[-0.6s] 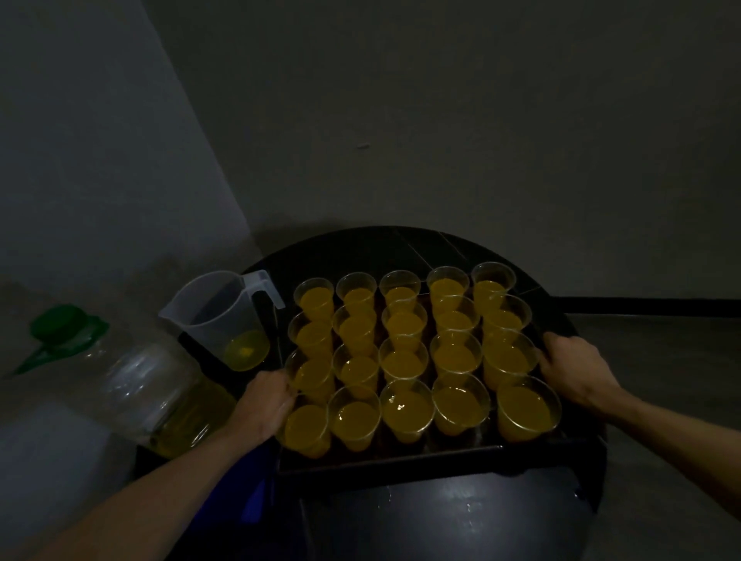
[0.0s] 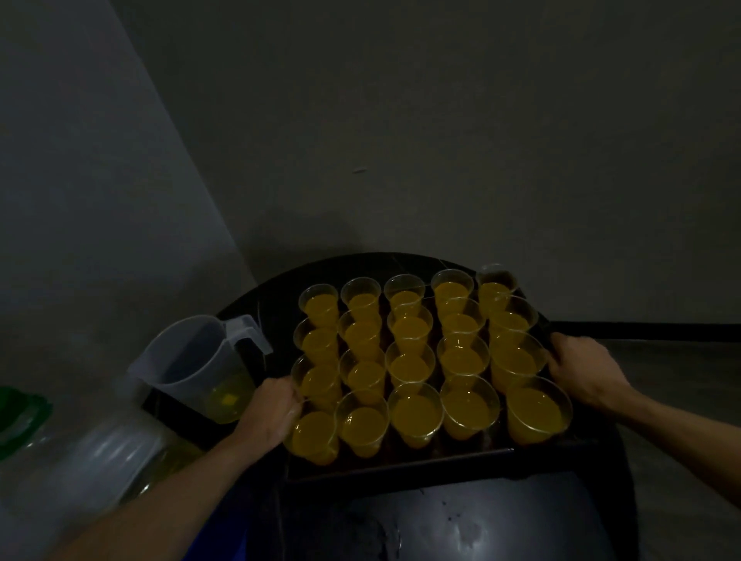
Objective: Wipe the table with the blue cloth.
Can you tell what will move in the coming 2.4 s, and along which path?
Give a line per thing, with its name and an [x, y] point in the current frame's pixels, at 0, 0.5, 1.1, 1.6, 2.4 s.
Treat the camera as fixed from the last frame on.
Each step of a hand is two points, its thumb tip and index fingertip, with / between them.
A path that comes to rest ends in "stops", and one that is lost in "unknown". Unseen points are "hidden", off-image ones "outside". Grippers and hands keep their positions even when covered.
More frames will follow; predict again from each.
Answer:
dark tray of juice cups: [417, 372] [414, 338] [406, 320] stops
left hand: [297, 394]/[296, 415] [311, 359]/[310, 375] [309, 342]/[307, 355] [308, 335]/[304, 351] [285, 326]/[294, 340]
right hand: [543, 350]/[551, 360] [518, 317]/[526, 327] [503, 307]/[511, 316] [498, 304]/[511, 316] [516, 240]/[532, 263]

